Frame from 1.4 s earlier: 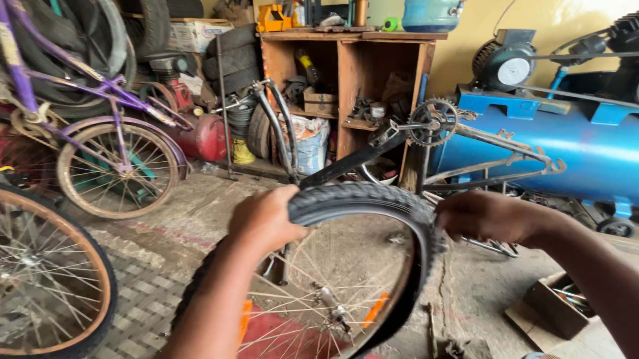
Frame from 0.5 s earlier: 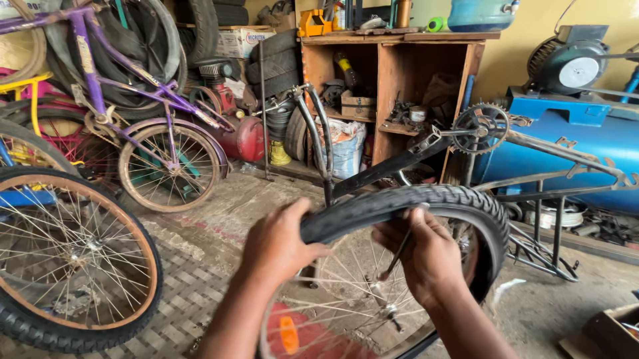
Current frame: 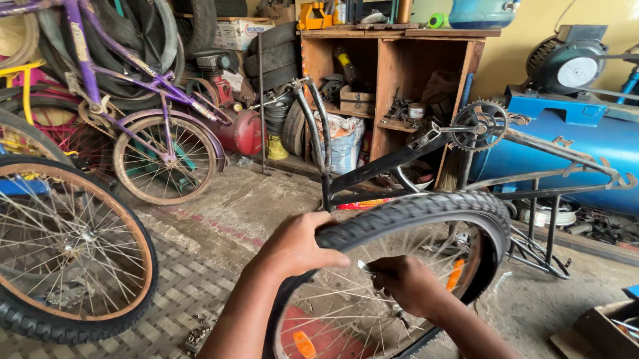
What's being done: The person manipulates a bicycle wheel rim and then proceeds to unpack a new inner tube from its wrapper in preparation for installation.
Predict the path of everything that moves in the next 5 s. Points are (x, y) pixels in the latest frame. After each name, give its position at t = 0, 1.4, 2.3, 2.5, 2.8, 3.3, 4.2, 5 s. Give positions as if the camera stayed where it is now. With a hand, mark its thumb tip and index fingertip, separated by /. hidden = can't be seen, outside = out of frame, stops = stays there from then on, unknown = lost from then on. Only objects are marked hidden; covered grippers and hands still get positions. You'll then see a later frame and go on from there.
bicycle wheel with black knobby tire and silver rim: (387, 297) (407, 299) (359, 290) (366, 291) (373, 295) (391, 307) (369, 300) (373, 306)
metal tire lever: (371, 271) hidden (356, 242) (358, 245) (370, 240) (379, 251) (396, 270) (386, 245)
left hand: (344, 262)/(334, 234) (392, 275)/(383, 248) (332, 237)/(326, 214) (335, 243)/(331, 222) (348, 240)/(345, 220) (373, 260)/(363, 219) (368, 233)/(359, 209) (375, 241)/(367, 216)
right hand: (379, 276)/(370, 265) (435, 255)/(433, 251) (363, 251)/(359, 252) (361, 254)/(356, 259) (372, 244)/(369, 246) (404, 242)/(415, 243) (419, 281)/(422, 289) (387, 248)/(381, 253)

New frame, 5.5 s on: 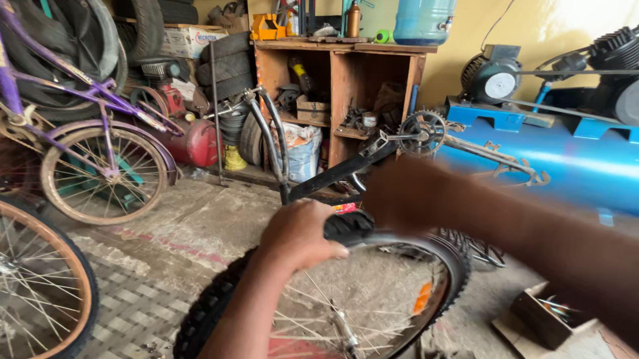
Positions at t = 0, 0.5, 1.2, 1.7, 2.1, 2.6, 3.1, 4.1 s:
bicycle wheel with black knobby tire and silver rim: (332, 321) (300, 318) (297, 318) (316, 315) (329, 296) (330, 312) (333, 311) (320, 286)
left hand: (339, 255)/(325, 228) (332, 238)/(316, 202) (333, 250)/(318, 230) (248, 265)/(225, 230) (308, 235)/(288, 225) (295, 256)/(279, 244) (294, 251)/(312, 288) (310, 227)/(306, 221)
right hand: (376, 212)/(385, 212) (355, 278)/(362, 289) (378, 228)/(393, 210) (380, 240)/(406, 207) (355, 213)/(351, 219) (411, 196)/(401, 211) (413, 197)/(406, 208) (325, 225)/(323, 221)

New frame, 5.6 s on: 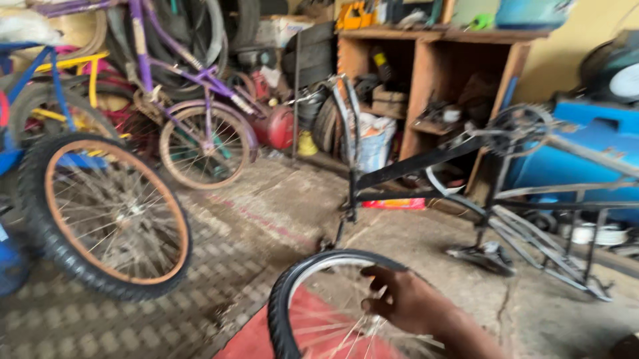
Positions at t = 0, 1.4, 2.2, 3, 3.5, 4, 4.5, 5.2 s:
red plastic inner tube wrapper: hidden hidden hidden outside outside (478, 269) (457, 266) (466, 277)
left hand: (310, 317)/(281, 329) (242, 294)/(232, 266) outside outside outside (458, 213)/(448, 218) (438, 219)/(442, 238) (448, 241)/(445, 236)
right hand: (368, 302)/(367, 270) (234, 290)/(245, 244) outside outside outside (477, 241)/(514, 195) (476, 219)/(471, 225) (468, 222)/(456, 226)

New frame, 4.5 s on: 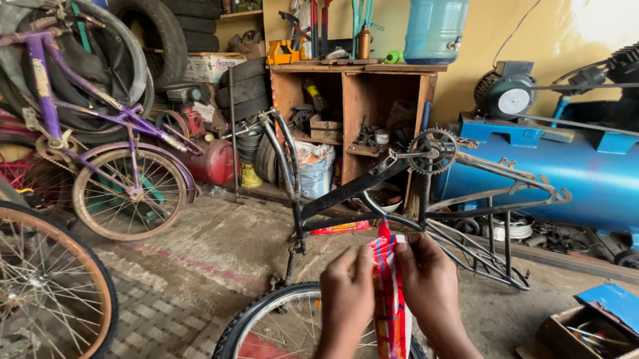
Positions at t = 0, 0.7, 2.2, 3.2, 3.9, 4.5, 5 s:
red plastic inner tube wrapper: (389, 294) (396, 306) (399, 297) (394, 288) (370, 286) (364, 322) outside
folded black inner tube: hidden hidden hidden (395, 290) (356, 275) (362, 303) (371, 311)
left hand: (366, 250)/(373, 268) (376, 272)/(372, 268) (386, 285)/(397, 305) (391, 319)/(396, 320) (334, 268)/(350, 267) (347, 289)/(353, 305) (346, 292)/(348, 303)
right hand: (400, 245)/(397, 250) (392, 250)/(383, 255) (420, 256)/(413, 267) (434, 277)/(424, 275) (412, 287)/(406, 286) (368, 313)/(363, 283) (374, 307)/(374, 283)

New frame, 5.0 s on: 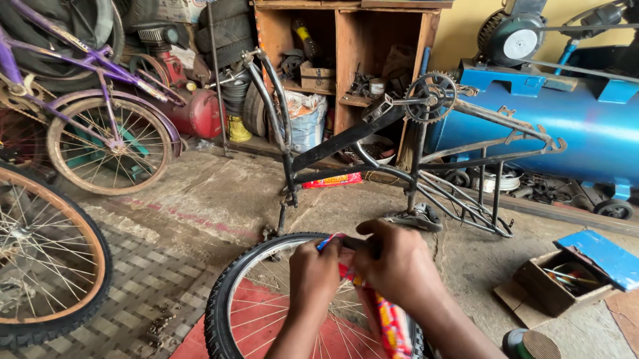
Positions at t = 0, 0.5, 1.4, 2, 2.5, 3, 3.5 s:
red plastic inner tube wrapper: (377, 304) (373, 258) (359, 253) (320, 241) (391, 289) (409, 273) (247, 268)
folded black inner tube: (361, 254) (380, 238) (365, 228) (337, 211) (397, 234) (417, 220) (551, 183)
left hand: (337, 237)/(339, 247) (379, 256)/(368, 244) (358, 232)/(365, 225) (320, 218)/(333, 215) (373, 226)/(356, 236) (383, 245)/(359, 257) (231, 253)/(229, 255)
right hand: (366, 250)/(365, 227) (407, 199)/(410, 196) (382, 222)/(378, 213) (390, 241)/(373, 234) (384, 243)/(393, 216) (409, 229)/(420, 204) (550, 220)/(582, 198)

